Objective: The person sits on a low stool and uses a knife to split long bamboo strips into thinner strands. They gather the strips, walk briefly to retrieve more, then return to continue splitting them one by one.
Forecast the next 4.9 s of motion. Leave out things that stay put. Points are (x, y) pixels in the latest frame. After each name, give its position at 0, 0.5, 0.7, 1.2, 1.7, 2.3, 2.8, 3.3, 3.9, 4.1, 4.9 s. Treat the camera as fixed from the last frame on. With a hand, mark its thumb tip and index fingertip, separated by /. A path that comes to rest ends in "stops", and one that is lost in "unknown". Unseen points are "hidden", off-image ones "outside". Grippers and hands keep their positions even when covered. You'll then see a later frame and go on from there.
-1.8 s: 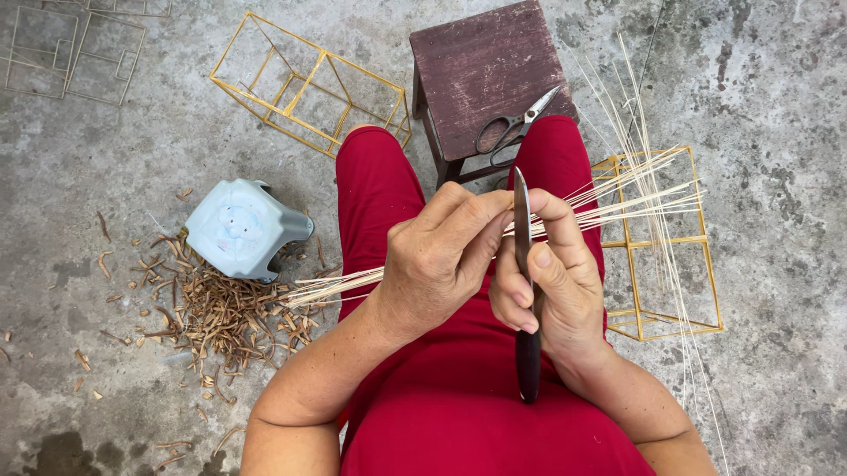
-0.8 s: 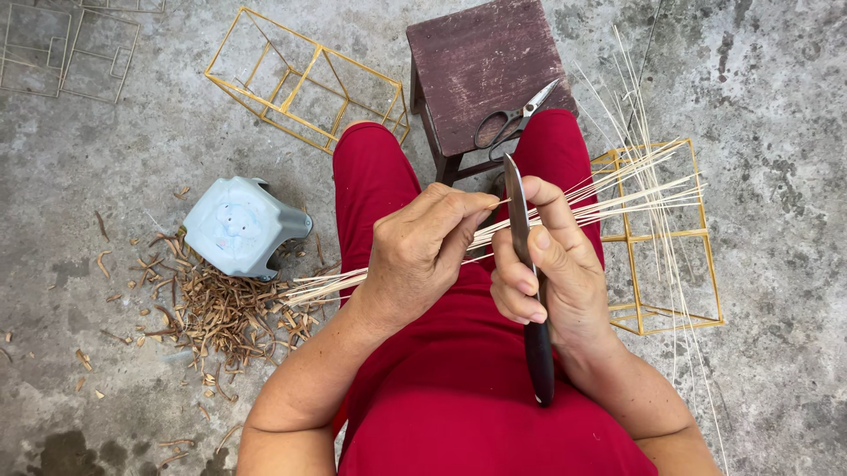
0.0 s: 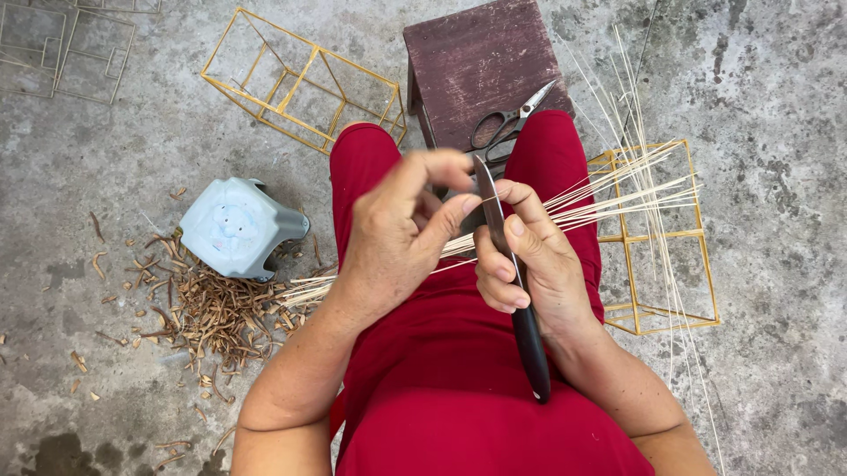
black-handled knife: (513, 280) (492, 289) (470, 281) (521, 257) (498, 258) (502, 262) (490, 283) (602, 261) (638, 295) (644, 291) (644, 290)
long bamboo strip: (487, 200) (442, 207) (450, 153) (520, 134) (501, 124) (501, 99) hidden hidden (476, 178) (481, 175) (489, 196)
left hand: (477, 201)/(476, 174) (537, 114)/(509, 120) outside/(487, 18) (518, 135)/(506, 141) unknown
right hand: (520, 217)/(494, 193) (469, 219)/(448, 211) (449, 219)/(426, 212) (514, 183)/(481, 170) (479, 195)/(455, 189) (477, 196)/(456, 189) (458, 225)/(443, 222) (613, 200)/(580, 185) (664, 239)/(632, 219) stops

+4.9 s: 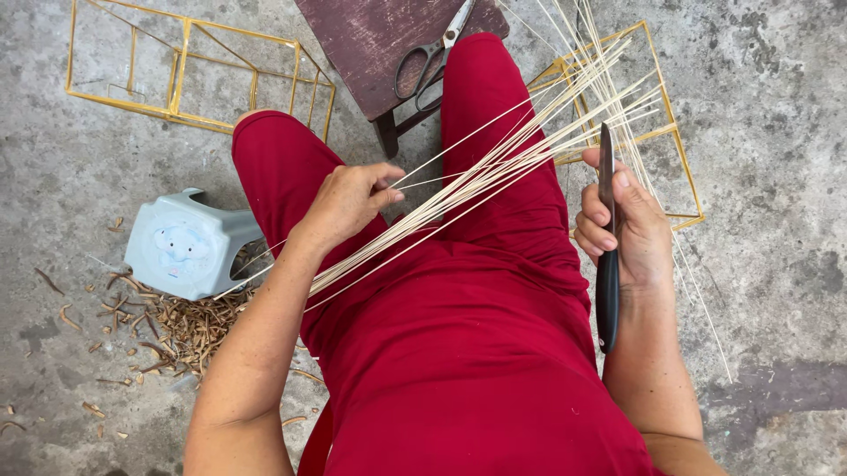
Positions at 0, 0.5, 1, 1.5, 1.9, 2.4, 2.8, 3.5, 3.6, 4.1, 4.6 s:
black-handled knife: (607, 238) (599, 238) (603, 237) (597, 236) (590, 230) (555, 225) (538, 222) (619, 171) (597, 177) (567, 200) (521, 213)
bundle of thin bamboo strips: (470, 188) (470, 188) (470, 188) (448, 199) (447, 198) (452, 197) (455, 196) (449, 204) (449, 204) (449, 204) (457, 196)
long bamboo strip: (423, 165) (400, 148) (409, 144) (404, 147) (404, 147) (404, 147) (404, 147) (404, 147) (404, 147) (404, 147) hidden
left hand: (403, 192)/(404, 173) (376, 169)/(387, 165) (402, 172)/(396, 160) (439, 195)/(437, 194) (436, 192)/(434, 191) (439, 190)/(439, 191) (443, 192)/(446, 192) (345, 228)/(348, 225) (313, 219)/(312, 216) (299, 243)/(277, 216) (445, 199)/(428, 182)
right hand: (626, 172)/(591, 155) (616, 173)/(582, 158) (621, 172)/(584, 159) (615, 172)/(577, 161) (605, 169)/(567, 160) (529, 189)/(518, 170) (507, 186)/(495, 167) (619, 116)/(603, 119) (586, 127)/(571, 122) (544, 158)/(531, 148) (491, 192)/(482, 162)

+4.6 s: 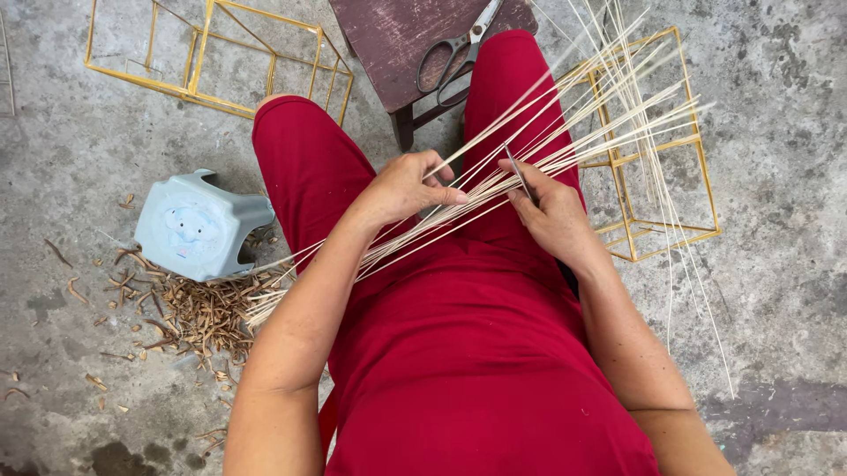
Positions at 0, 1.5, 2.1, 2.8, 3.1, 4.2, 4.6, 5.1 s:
black-handled knife: (540, 216) (555, 225) (552, 227) (543, 218) (542, 212) (765, 162) (723, 163) (669, 174)
long bamboo strip: hidden hidden hidden hidden hidden (671, 186) (640, 187) (606, 186)
left hand: (463, 197)/(447, 178) (449, 185)/(452, 182) (458, 185)/(456, 190) (450, 175)/(451, 180) (451, 177)/(453, 184) (454, 184)/(452, 191) (423, 158)/(422, 160) (462, 182)/(448, 178)
right hand: (511, 192)/(504, 161) (523, 190)/(512, 168) (522, 190)/(510, 171) (511, 183)/(498, 164) (511, 171)/(499, 161) (807, 91)/(797, 84) (737, 107)/(724, 107) (665, 125)/(648, 124)

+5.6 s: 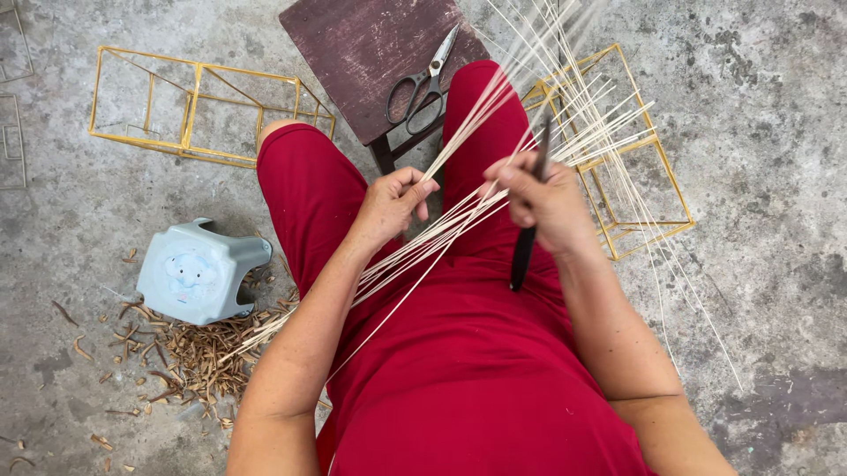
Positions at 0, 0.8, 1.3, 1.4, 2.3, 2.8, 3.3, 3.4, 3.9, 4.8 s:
black-handled knife: (532, 201) (677, 136) (641, 138) (565, 173) (622, 189) (645, 167) (525, 169) (536, 158) (508, 175) (457, 231)
long bamboo strip: (479, 208) (629, 111) (290, 142) (311, 141) (187, 130) (248, 127) (302, 193) (325, 186) (274, 215) (298, 241)
left hand: (430, 182)/(436, 190) (408, 229)/(427, 212) (298, 176)/(308, 158) (329, 167)/(333, 146) (160, 131)/(161, 120) (120, 169)/(78, 168) (421, 191)/(423, 151) (439, 169)/(448, 137) (384, 152)/(368, 127) (418, 195)/(410, 164)
right hand: (505, 170)/(499, 176) (683, 82)/(669, 96) (637, 84)/(618, 77) (539, 130)/(522, 121) (592, 156)/(592, 156) (625, 124)/(627, 128) (479, 153)/(482, 150) (486, 132)/(487, 125) (533, 132)/(468, 149) (476, 221)/(446, 163)

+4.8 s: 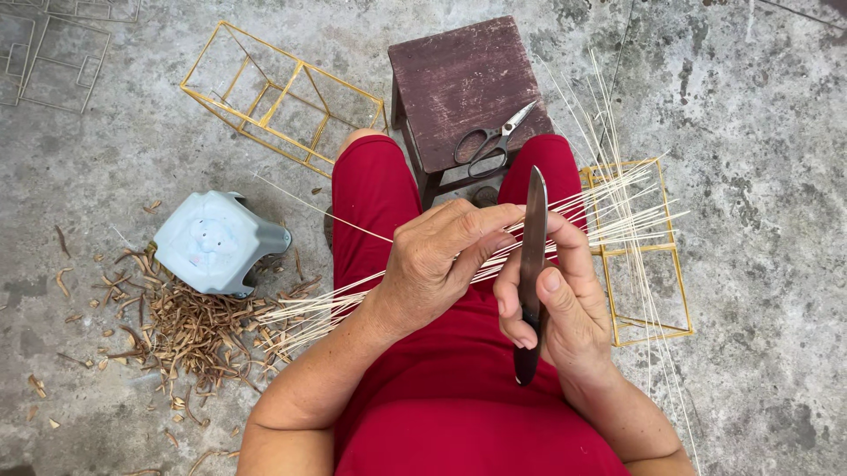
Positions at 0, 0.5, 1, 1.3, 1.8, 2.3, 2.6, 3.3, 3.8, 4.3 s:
black-handled knife: (531, 275) (534, 273) (527, 269) (525, 272) (528, 278) (523, 278) (518, 276) (515, 267) (514, 261) (529, 208)
long bamboo strip: (390, 241) (393, 237) (387, 233) (386, 234) (382, 232) (379, 234) (375, 229) (375, 228) (365, 235) (390, 200)
left hand: (507, 234)/(518, 205) (504, 232)/(525, 204) (498, 220)/(518, 192) (499, 221)/(520, 197) (500, 225)/(521, 200) (497, 224)/(516, 197) (502, 224)/(510, 195) (507, 224)/(507, 194) (489, 209)/(492, 197) (504, 184)/(507, 168)
right hand: (555, 271)/(535, 214) (557, 267)/(536, 213) (546, 268)/(533, 209) (544, 272)/(534, 211) (554, 278)/(537, 212) (548, 277)/(530, 210) (542, 274)/(524, 209) (536, 257)/(516, 201) (534, 245)/(515, 191) (546, 203)/(516, 160)

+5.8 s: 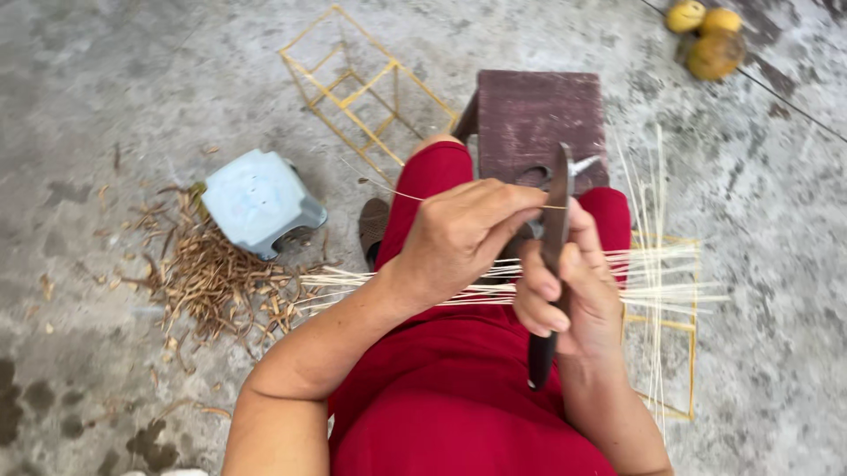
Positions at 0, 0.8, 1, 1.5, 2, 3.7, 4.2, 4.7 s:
black-handled knife: (551, 266) (545, 271) (547, 273) (528, 285) (526, 276) (536, 269) (539, 278) (537, 291)
long bamboo strip: (443, 202) (547, 215) (549, 223) (539, 212) (559, 195) (608, 134) (590, 162) (497, 216)
left hand: (535, 219)/(541, 200) (542, 214)/(536, 207) (550, 219)/(541, 210) (543, 209)/(533, 203) (565, 189)/(580, 178) outside (416, 218)/(429, 190) (528, 255)/(547, 245)
right hand: (581, 253)/(568, 204) (565, 264)/(550, 209) (565, 266)/(554, 212) (532, 253)/(519, 209) (538, 240)/(527, 196) (544, 227)/(515, 197) (551, 240)/(516, 209) (555, 260)/(516, 231)

